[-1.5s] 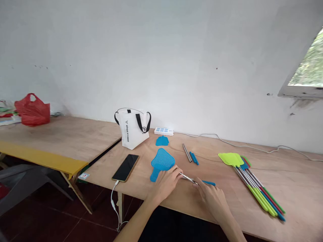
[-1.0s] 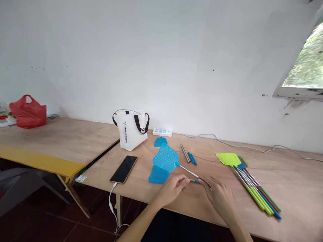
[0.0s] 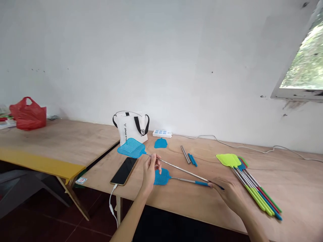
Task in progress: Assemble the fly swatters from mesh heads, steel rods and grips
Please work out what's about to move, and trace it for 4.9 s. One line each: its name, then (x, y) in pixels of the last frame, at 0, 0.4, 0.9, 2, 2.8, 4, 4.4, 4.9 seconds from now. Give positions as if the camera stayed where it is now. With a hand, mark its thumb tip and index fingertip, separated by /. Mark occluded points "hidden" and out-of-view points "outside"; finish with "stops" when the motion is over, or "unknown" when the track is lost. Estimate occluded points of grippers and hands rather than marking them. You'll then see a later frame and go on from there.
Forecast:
blue fly swatter: (166, 163) (180, 172) (179, 179) (180, 176) (180, 172) stops
left hand: (157, 153)/(161, 159) (187, 174)/(194, 182) (193, 188)/(192, 201) (182, 183)/(181, 181) (181, 183)/(185, 180) (183, 186)/(183, 185) stops
right hand: (210, 183)/(208, 185) (194, 187)/(187, 186) (195, 185)/(190, 185) (203, 189)/(189, 179) (197, 185)/(192, 177) (193, 187)/(187, 184) stops

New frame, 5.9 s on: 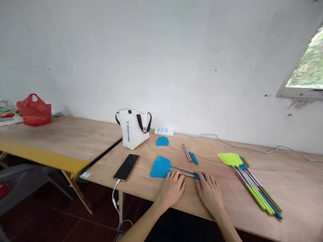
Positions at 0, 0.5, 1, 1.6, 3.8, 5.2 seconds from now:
blue fly swatter: (180, 169) (180, 169) (180, 169) (181, 169) (234, 170) (238, 173)
blue fly swatter: (180, 173) (180, 174) (178, 173) (180, 171) (230, 172) (236, 174)
right hand: (199, 181)/(197, 174) (199, 181)/(196, 174) (196, 180)/(194, 180) (196, 181)/(193, 179) (243, 186)/(248, 179) (247, 188)/(244, 179)

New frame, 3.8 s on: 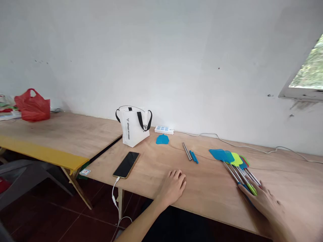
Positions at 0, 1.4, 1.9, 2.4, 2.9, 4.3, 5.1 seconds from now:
left hand: (186, 182)/(186, 182) (186, 182)/(186, 182) (186, 183)/(186, 182) (186, 183)/(186, 180) (188, 168)/(186, 159) (170, 145)/(168, 140) (170, 154)/(170, 150)
right hand: (244, 186)/(248, 179) (247, 187)/(245, 179) (207, 183)/(203, 174) (201, 185)/(200, 174) (188, 163)/(190, 154) (181, 159)/(181, 152) (183, 162)/(182, 156)

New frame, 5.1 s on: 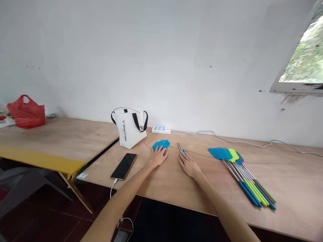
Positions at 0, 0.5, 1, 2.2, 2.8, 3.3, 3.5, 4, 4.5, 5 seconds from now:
stack of blue mesh heads: (161, 145) (166, 163) (165, 166) (153, 163) (152, 163) (152, 163) (152, 161) (147, 164) stops
steel rod: (182, 150) (179, 161) (178, 163) (179, 167) (180, 174) (177, 177) (176, 176) (176, 178) (182, 176) (178, 170)
steel rod: (180, 151) (177, 162) (177, 164) (177, 168) (179, 174) (176, 178) (175, 177) (176, 178) (182, 177) (178, 171)
blue handle grip: (186, 153) (185, 166) (186, 169) (191, 174) (195, 177) (194, 175) (193, 174) (190, 171) (190, 167) (193, 167)
blue handle grip: (184, 153) (183, 166) (184, 170) (190, 177) (194, 182) (194, 181) (194, 181) (189, 178) (188, 172) (190, 170)
left hand: (167, 153)/(167, 150) (170, 174)/(171, 166) (172, 170)/(173, 162) (159, 167)/(160, 159) (156, 171)/(160, 162) (161, 167)/(164, 158) (162, 164)/(161, 156) (161, 165)/(162, 159) (183, 174)/(180, 171) (177, 167)/(173, 166)
right hand: (179, 160)/(179, 154) (178, 178)/(177, 167) (178, 179)/(177, 169) (186, 180)/(181, 170) (199, 188)/(186, 173) (196, 182)/(185, 173) (193, 180)/(183, 173) (189, 174)/(184, 166) (190, 168)/(186, 162) (193, 166)/(189, 163)

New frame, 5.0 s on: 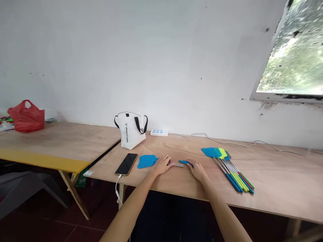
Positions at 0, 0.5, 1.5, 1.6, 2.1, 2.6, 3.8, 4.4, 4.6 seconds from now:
steel rod: (175, 164) (174, 162) (172, 155) (171, 155) (173, 156) (174, 157) (169, 158) stops
blue handle grip: (188, 163) (189, 162) (189, 158) (189, 157) (187, 157) (186, 157) (182, 158) stops
left hand: (174, 164)/(171, 164) (175, 162)/(170, 163) (174, 154)/(171, 158) (174, 154)/(171, 158) (176, 156)/(172, 160) (176, 157)/(172, 161) stops
right hand: (188, 163)/(185, 161) (187, 162)/(185, 161) (184, 157)/(186, 159) (185, 156)/(187, 159) (184, 157)/(183, 159) (184, 158)/(183, 160) (180, 160)/(179, 161) (180, 162)/(180, 157) (184, 164)/(184, 163)

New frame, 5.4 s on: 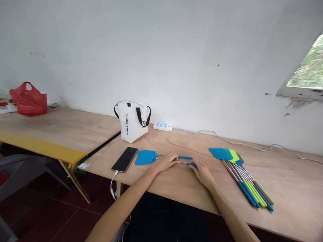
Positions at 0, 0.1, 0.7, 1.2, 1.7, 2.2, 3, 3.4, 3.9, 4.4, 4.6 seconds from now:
steel rod: (169, 156) (169, 156) (169, 156) (169, 156) (168, 156) (169, 156) (170, 156) (171, 155) (173, 158) (173, 162) (174, 163)
steel rod: (177, 162) (177, 161) (176, 161) (174, 161) (172, 160) (172, 159) (171, 158) (172, 157) (174, 161) (174, 164) (174, 165)
blue handle grip: (186, 157) (186, 157) (186, 157) (186, 157) (184, 157) (184, 157) (184, 157) (185, 157) (186, 161) (189, 166) (190, 166)
blue handle grip: (192, 165) (192, 164) (191, 165) (186, 165) (183, 162) (184, 161) (184, 159) (186, 159) (188, 164) (190, 170) (190, 170)
left hand: (179, 162)/(177, 162) (180, 162)/(177, 162) (180, 162)/(177, 161) (180, 163)/(178, 163) (179, 160)/(178, 158) (178, 161)/(177, 160) (174, 158)/(175, 159) (173, 156)/(175, 156) (172, 161)/(174, 161) (166, 164)/(168, 163) (165, 163)/(169, 163)
right hand: (191, 165)/(189, 165) (191, 165)/(189, 165) (187, 164)/(185, 164) (181, 164)/(179, 163) (179, 161)/(178, 160) (180, 161)/(179, 160) (186, 160)/(183, 158) (185, 159)/(185, 160) (190, 164)/(186, 163) (195, 174)/(188, 169) (196, 173)/(189, 168)

